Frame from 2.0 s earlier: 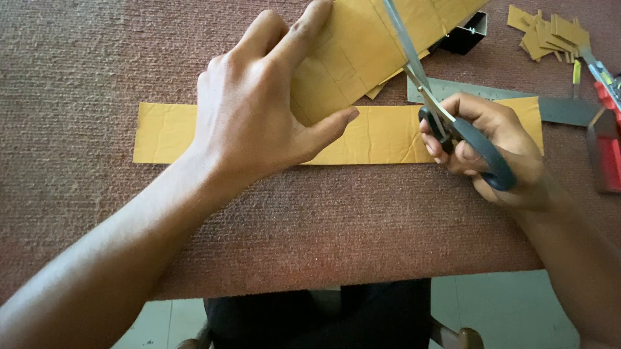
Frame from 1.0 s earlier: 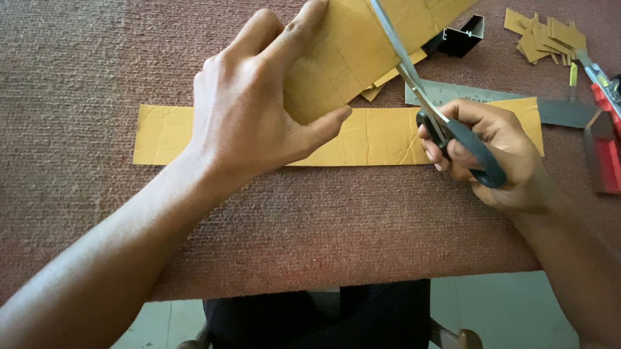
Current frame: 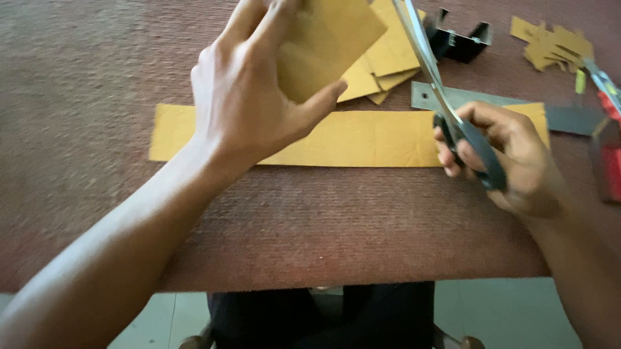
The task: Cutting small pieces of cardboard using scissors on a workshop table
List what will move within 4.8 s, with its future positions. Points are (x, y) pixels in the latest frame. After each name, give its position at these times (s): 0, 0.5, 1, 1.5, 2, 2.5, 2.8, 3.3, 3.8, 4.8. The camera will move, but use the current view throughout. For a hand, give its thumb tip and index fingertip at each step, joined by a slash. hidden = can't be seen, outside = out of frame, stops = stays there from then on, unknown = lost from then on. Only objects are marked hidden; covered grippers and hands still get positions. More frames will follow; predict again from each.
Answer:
black-handled scissors: (449, 114) (449, 111) (446, 114) (434, 115) (426, 112) (426, 113) (426, 114) (425, 115) (422, 117) (533, 67)
short cardboard strip: (325, 44) (300, 35) (309, 31) (328, 37) (355, 48) (354, 56) (355, 57) (353, 59) (348, 58) (345, 133)
left hand: (341, 87)/outside (323, 74)/outside (335, 74)/outside (356, 93)/outside (369, 101)/(321, 0) (373, 106)/(322, 8) (371, 104)/(322, 5) (370, 111)/(326, 7) (365, 106)/(320, 2) (350, 99)/outside
right hand: (459, 147)/(440, 142) (447, 141)/(451, 130) (462, 152)/(435, 134) (447, 155)/(423, 129) (446, 154)/(416, 138) (448, 155)/(417, 140) (454, 159)/(418, 141) (448, 163)/(420, 147) (441, 154)/(420, 151) (531, 86)/(496, 82)

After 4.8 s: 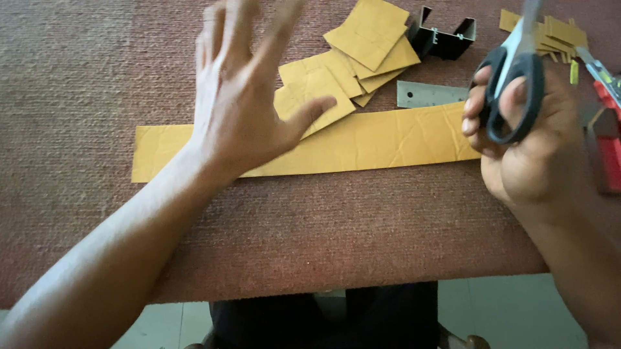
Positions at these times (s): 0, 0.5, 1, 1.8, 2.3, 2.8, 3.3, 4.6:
black-handled scissors: (514, 63) outside outside (460, 88) (405, 118) (400, 121) (397, 120) (399, 129)
long cardboard strip: (335, 145) (327, 158) (250, 150) (174, 136) (187, 134) (193, 140) (189, 140) (152, 135)
left hand: (334, 103)/outside (377, 172)/(352, 152) (308, 126)/(321, 53) (325, 68)/outside (341, 89)/outside (350, 96)/outside (348, 96)/outside (324, 65)/outside
right hand: (511, 83)/(480, 79) outside/(620, 41) outside (483, 120)/(436, 117) (422, 158)/(402, 142) (406, 154)/(402, 147) (412, 154)/(401, 150) (412, 153)/(409, 155)

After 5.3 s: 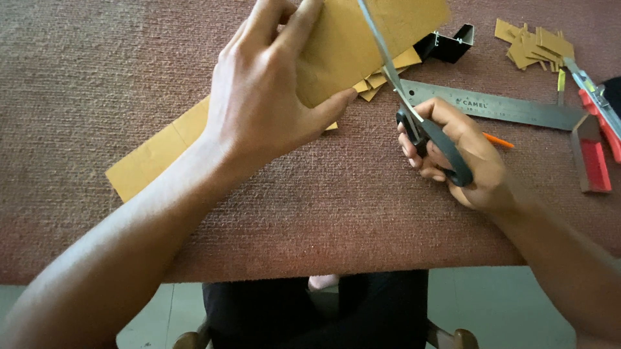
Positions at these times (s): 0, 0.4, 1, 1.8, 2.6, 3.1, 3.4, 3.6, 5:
black-handled scissors: (410, 111) (403, 113) (399, 116) (393, 122) (396, 127) (427, 108) (410, 112) stops
long cardboard strip: (325, 58) (328, 60) (327, 65) (323, 63) (296, 48) (322, 46) (336, 59) stops
left hand: (350, 99)/outside (357, 96)/(322, 3) (357, 92)/(319, 12) (352, 93)/(314, 9) (335, 66)/(282, 12) (333, 79)/(294, 3) (347, 101)/(318, 5) (347, 102)/(320, 14) (344, 101)/(315, 9)
right hand: (419, 134)/(404, 132) (423, 151)/(400, 140) (421, 153)/(398, 142) (406, 151)/(395, 151) (409, 148)/(404, 155) (459, 143)/(419, 137) (430, 148)/(406, 139) (422, 144)/(405, 138) (419, 130)/(407, 141)

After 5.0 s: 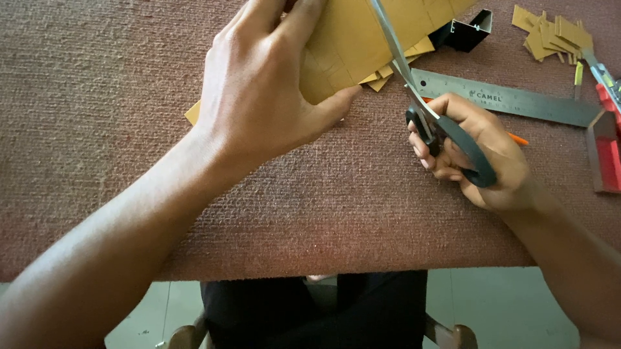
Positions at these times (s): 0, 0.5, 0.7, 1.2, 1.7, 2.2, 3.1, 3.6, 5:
black-handled scissors: (421, 107) (420, 105) (419, 106) (412, 110) (414, 114) (486, 75) (432, 99) (430, 99) (424, 99)
long cardboard strip: (344, 47) (340, 44) (339, 43) (336, 41) (299, 25) (295, 20) (348, 41) (347, 41) (342, 40)
left hand: (353, 91)/outside (353, 89)/outside (349, 87)/outside (346, 89)/outside (330, 46)/outside (316, 39)/outside (345, 88)/outside (345, 91)/outside (341, 85)/outside
right hand: (431, 124)/(418, 135) (434, 139)/(416, 131) (433, 138)/(416, 134) (424, 142)/(413, 140) (430, 143)/(418, 141) (484, 105)/(472, 97) (448, 137)/(422, 124) (452, 115)/(421, 126) (429, 127)/(420, 124)

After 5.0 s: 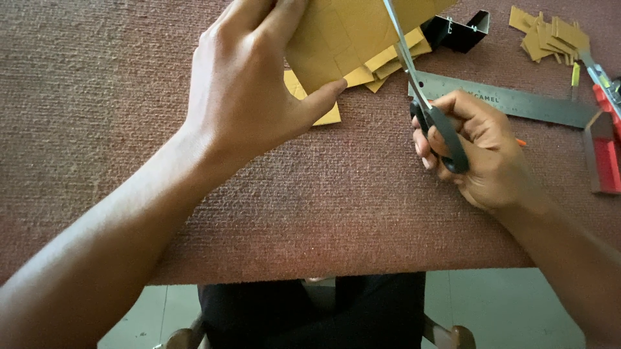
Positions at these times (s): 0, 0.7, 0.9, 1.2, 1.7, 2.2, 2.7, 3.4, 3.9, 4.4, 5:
black-handled scissors: (422, 100) (488, 76) (477, 71) (454, 70) (496, 66) (506, 64) (443, 71) (461, 61) (462, 69) (431, 69) (439, 68)
long cardboard strip: (340, 41) (313, 38) (318, 88) (321, 83) (324, 55) hidden hidden hidden hidden hidden hidden
pile of cardboard squares: (384, 65) (384, 65) (384, 65) (384, 65) (392, 50) (384, 55) (365, 56) (308, 17) stops
pencil-marked cardboard square: hidden hidden hidden hidden hidden hidden hidden (323, 66) (345, 80) (328, 89) (324, 17)
left hand: (339, 86)/outside (321, 71)/(295, 11) (324, 147)/(318, 33) (311, 126)/(317, 47) (339, 79)/(337, 22) (371, 91)/(392, 31) (324, 101)/(331, 21) (314, 69)/(306, 67) (345, 29)/(328, 46) (303, 126)/(312, 74) (312, 62)/outside
right hand: (428, 128)/(419, 125) (471, 78)/(487, 73) (465, 86)/(490, 72) (446, 91)/(467, 79) (483, 66)/(508, 56) (495, 60)/(517, 56) (441, 93)/(454, 84) (450, 63)/(468, 61) (446, 85)/(459, 70) (422, 110)/(448, 73) (433, 102)/(442, 76)

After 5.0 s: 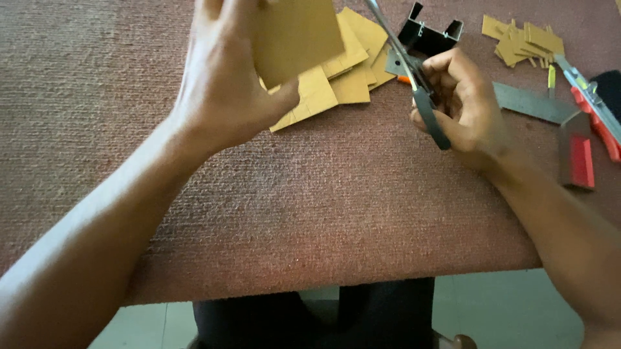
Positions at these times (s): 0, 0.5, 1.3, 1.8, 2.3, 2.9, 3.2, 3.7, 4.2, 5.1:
black-handled scissors: (412, 78) (383, 94) (399, 114) (398, 115) (401, 119) (397, 117) (396, 120) (397, 123) (397, 127) (398, 119)
pencil-marked cardboard square: (296, 37) (325, 21) (330, 44) (332, 47) (332, 49) (324, 43) (323, 45) (331, 54) (334, 59) (343, 37)
left hand: (288, 78)/(270, 3) (300, 44)/(279, 43) (337, 86)/(338, 82) (338, 83)/(342, 96) (337, 85)/(337, 96) (331, 77)/(331, 76) (315, 58)/(325, 78) (326, 74)/(312, 123) (329, 78)/(316, 118) (332, 82)/(330, 69)
right hand: (410, 110)/(417, 85) (388, 131)/(393, 103) (417, 157)/(406, 122) (420, 156)/(403, 126) (417, 150)/(400, 126) (409, 138)/(398, 128) (401, 142)/(399, 133) (409, 143)/(397, 134) (402, 146)/(397, 135) (409, 145)/(394, 132)

